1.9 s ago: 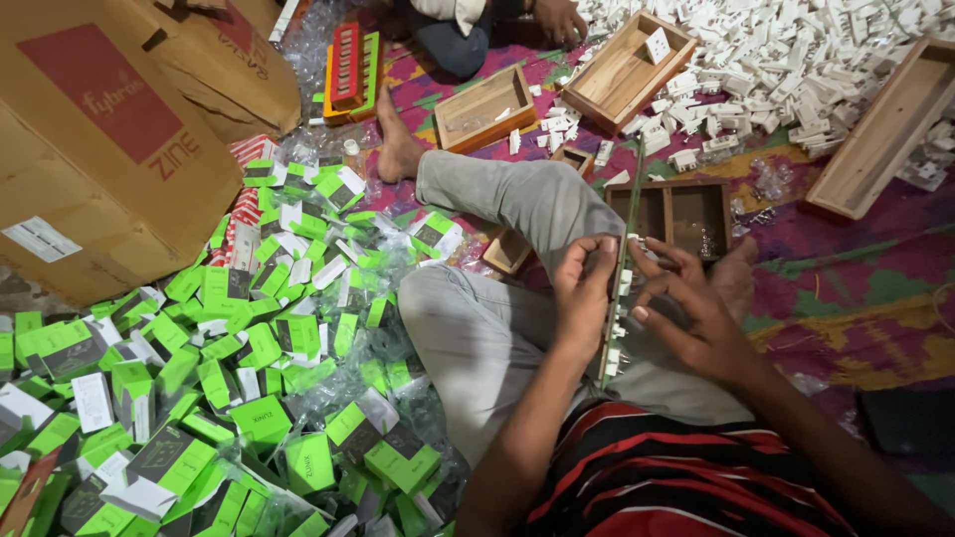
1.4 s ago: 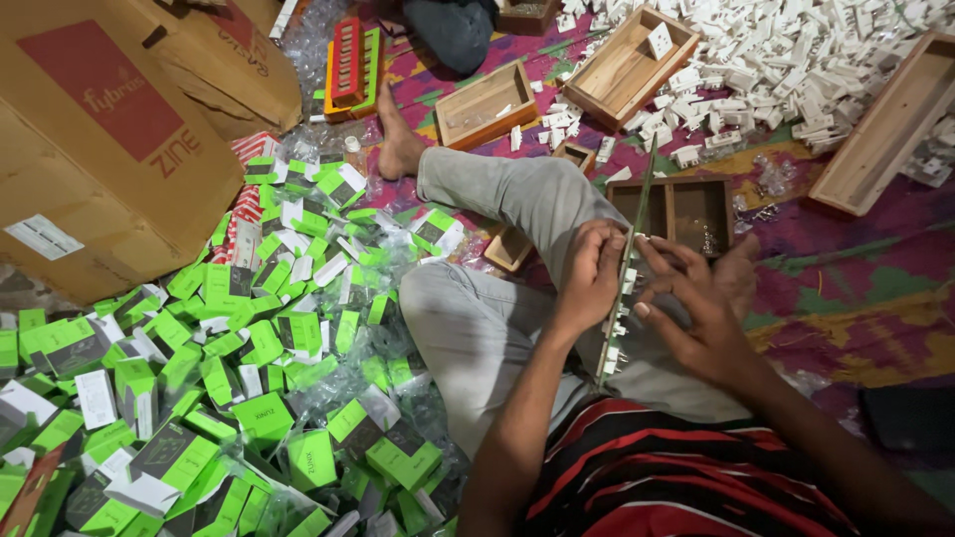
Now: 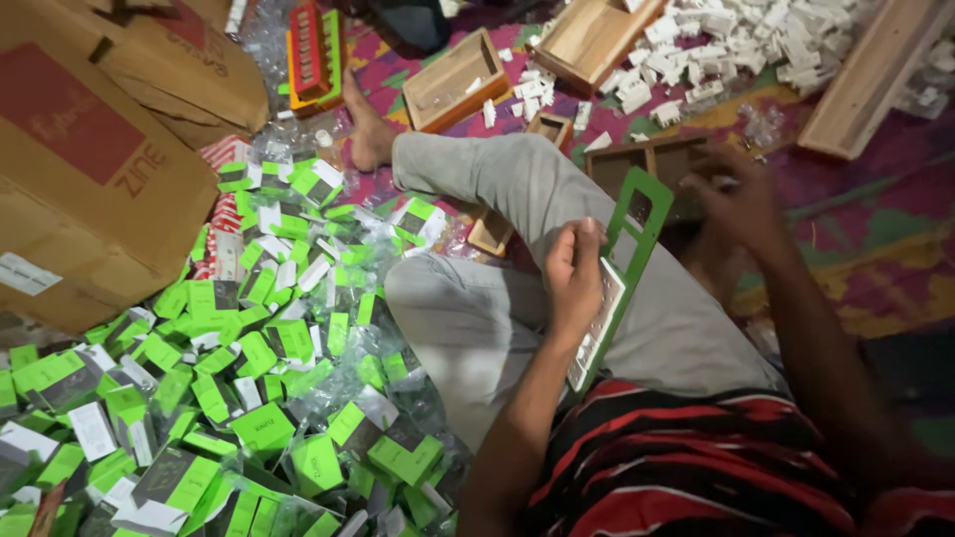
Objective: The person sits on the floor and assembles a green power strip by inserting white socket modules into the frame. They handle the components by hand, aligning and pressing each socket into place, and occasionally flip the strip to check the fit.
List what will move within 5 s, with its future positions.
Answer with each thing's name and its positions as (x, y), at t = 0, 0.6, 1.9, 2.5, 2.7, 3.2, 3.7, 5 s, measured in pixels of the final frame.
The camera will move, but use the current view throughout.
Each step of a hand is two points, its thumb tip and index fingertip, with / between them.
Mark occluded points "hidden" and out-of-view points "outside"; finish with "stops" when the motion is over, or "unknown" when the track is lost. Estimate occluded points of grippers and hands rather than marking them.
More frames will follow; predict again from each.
green power strip frame: (616, 279) (591, 269) (555, 244) (549, 239) (549, 238) (556, 237) (551, 253) (531, 268)
left hand: (587, 222)/(603, 236) (591, 230)/(604, 232) (571, 250)/(558, 219) (543, 243)/(558, 226) (543, 244)/(556, 224) (552, 242)/(564, 221) (572, 251)/(551, 216) (577, 291)/(469, 246)
right hand: (686, 178)/(695, 147) (609, 259)/(604, 227) (648, 185)/(651, 179) (621, 182)/(608, 170) (632, 201)/(623, 195) (632, 228)/(633, 218) (618, 232)/(618, 225) (644, 166)/(642, 154)

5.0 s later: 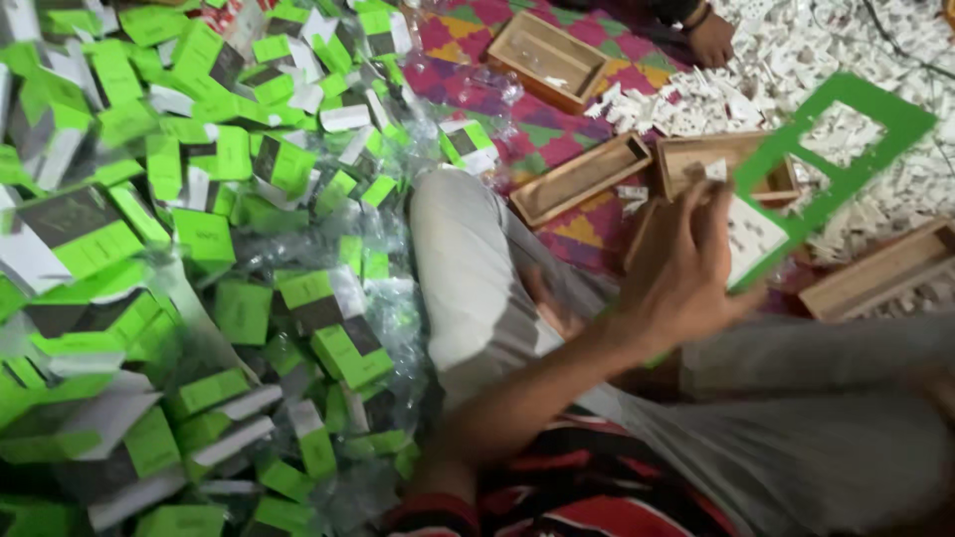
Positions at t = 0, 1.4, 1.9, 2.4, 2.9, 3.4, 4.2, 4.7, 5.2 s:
green power strip frame: (754, 231) (694, 216) (684, 217) (688, 210) (687, 228) (661, 215) stops
left hand: (762, 276)/(724, 176) (701, 231)/(696, 183) (712, 232)/(701, 186) (711, 226)/(713, 199) (709, 245)/(701, 224) (678, 216)/(666, 208) (673, 209)/(663, 200) stops
right hand: (902, 213)/(906, 204) (713, 230)/(721, 228) (695, 225)/(707, 228) (700, 275)/(706, 274) (687, 273)/(691, 271) (699, 273)/(697, 259) (752, 244)/(747, 245) (776, 239)/(769, 232) (861, 247)/(881, 231)

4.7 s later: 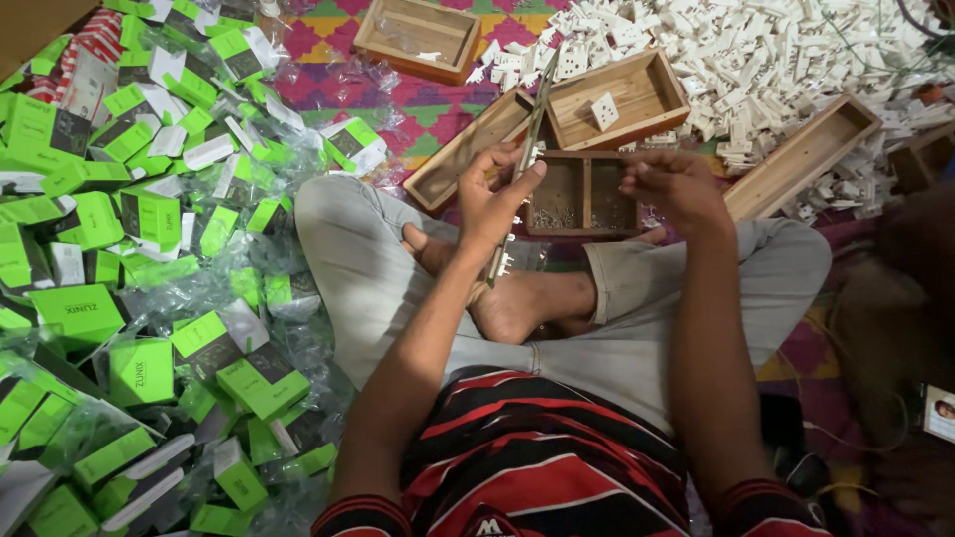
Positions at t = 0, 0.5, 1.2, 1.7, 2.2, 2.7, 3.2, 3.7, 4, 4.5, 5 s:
green power strip frame: (522, 169) (517, 171) (533, 175) (562, 173) (524, 185) (527, 157) (536, 168) (517, 182) (512, 166) (513, 172) (516, 179)
left hand: (536, 167)/(523, 162) (533, 164)/(519, 161) (540, 172)/(528, 164) (576, 171)/(569, 158) (537, 175)/(525, 167) (538, 150)/(524, 139) (542, 164)/(526, 155) (522, 172)/(509, 159) (510, 158)/(507, 149) (515, 165)/(510, 157) (517, 168)/(514, 159)
right hand: (644, 165)/(637, 160) (692, 170)/(705, 150) (789, 390)/(795, 365) (751, 393)/(754, 368) (806, 426)/(810, 401) (809, 477)/(811, 452) (827, 499)/(828, 474) (661, 170)/(663, 160) (548, 203)/(561, 200) (606, 205)/(618, 188) (594, 205)/(598, 195)

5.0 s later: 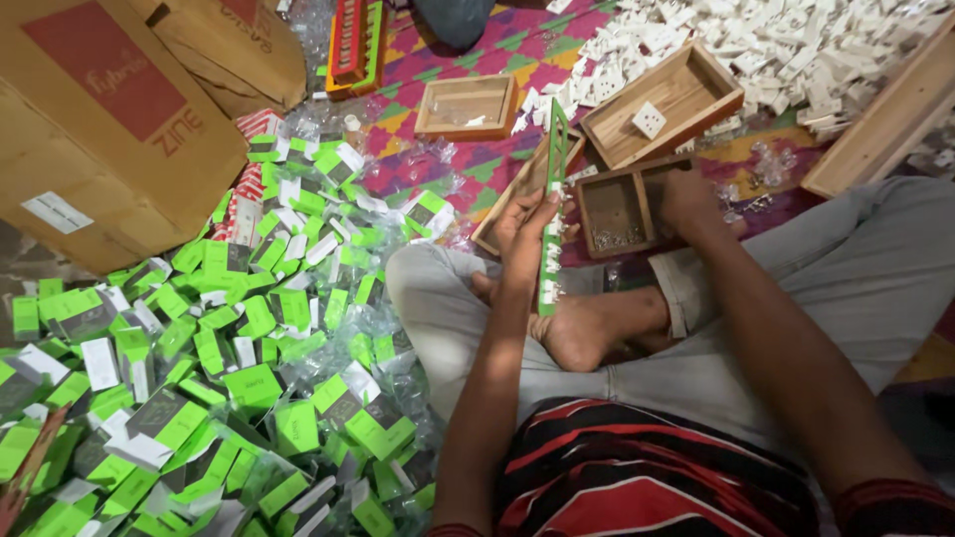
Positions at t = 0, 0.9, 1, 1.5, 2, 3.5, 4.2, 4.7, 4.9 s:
green power strip frame: (554, 209) (557, 207) (555, 207) (568, 210) stops
left hand: (551, 199)/(549, 191) (553, 203)/(550, 194) (552, 202)/(546, 196) (558, 206)/(560, 194) (567, 207)/(570, 195) (574, 212)/(571, 201) stops
right hand: (668, 207)/(672, 196) (657, 179)/(665, 166) (648, 181)/(653, 164) (590, 201)/(584, 186) (584, 201)/(581, 189) (587, 203)/(594, 192) (593, 233)/(585, 200) (596, 224)/(587, 194) (589, 216)/(583, 189)

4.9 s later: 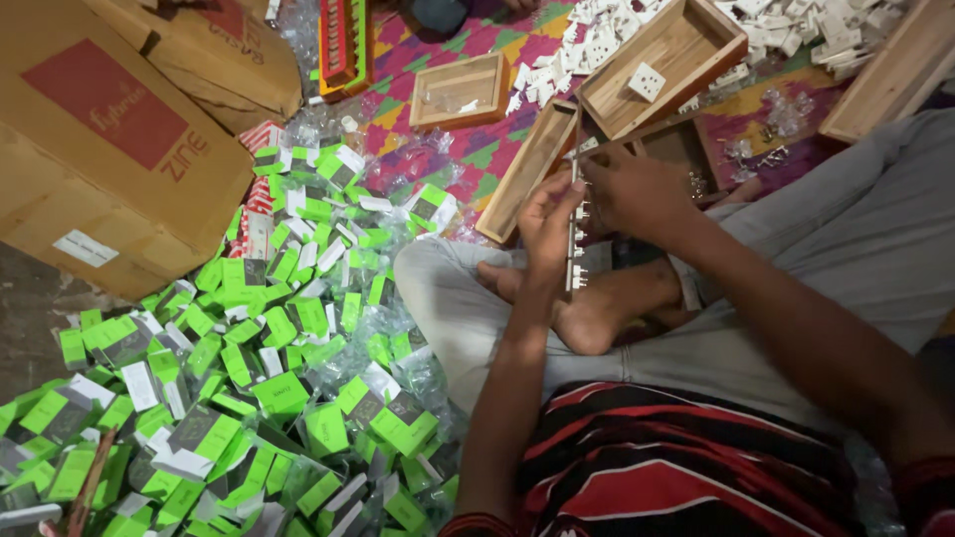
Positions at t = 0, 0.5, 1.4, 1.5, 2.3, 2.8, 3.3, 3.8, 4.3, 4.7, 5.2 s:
white five-hole socket module: (646, 82) (646, 82) (646, 82) (646, 82) (646, 82) (646, 82) (646, 82) (646, 82) (646, 82) (644, 64) (681, 78)
left hand: (577, 192)/(574, 179) (577, 185)/(576, 175) (569, 183)/(570, 177) (571, 180)/(568, 171) (557, 186)/(593, 171) (554, 194)/(589, 181) (600, 215)/(584, 189) (598, 218)/(554, 164) (595, 217)/(546, 167) stops
right hand: (591, 193)/(583, 166) (597, 193)/(589, 151) (590, 189)/(595, 152) (595, 198)/(591, 145) (666, 190)/(662, 176) (670, 200)/(675, 190) (669, 186)/(661, 166) (643, 166)/(653, 164) (669, 123)/(676, 104) (647, 60)/(651, 49) (696, 81)/(705, 68)

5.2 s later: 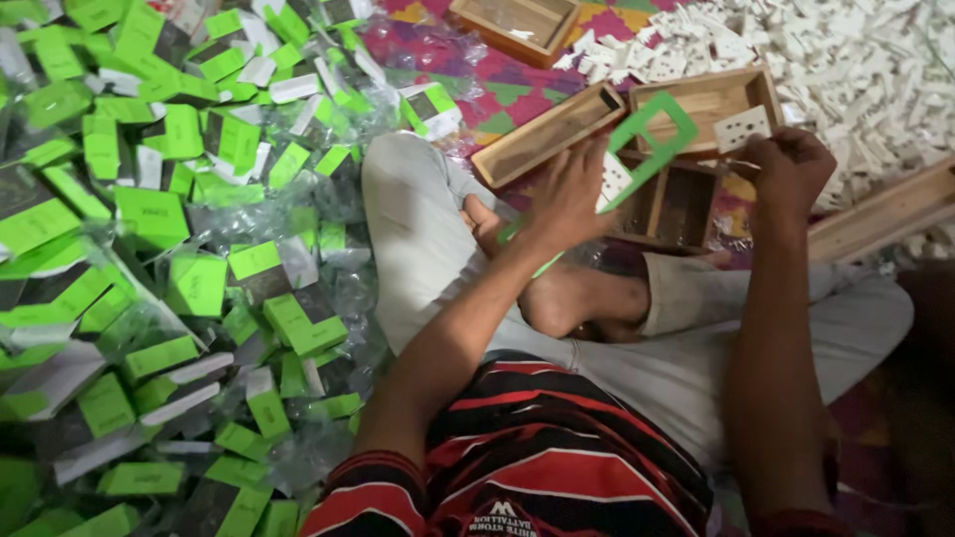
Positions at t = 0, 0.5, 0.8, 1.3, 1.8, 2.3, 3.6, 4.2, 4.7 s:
right hand: (756, 141)/(769, 135) (772, 165)/(780, 157) (766, 175)/(787, 156) (746, 161)/(757, 136) (738, 158)/(760, 149) (790, 166)/(801, 163) (651, 162)/(649, 156) (660, 171)/(646, 158) (692, 231)/(693, 224)

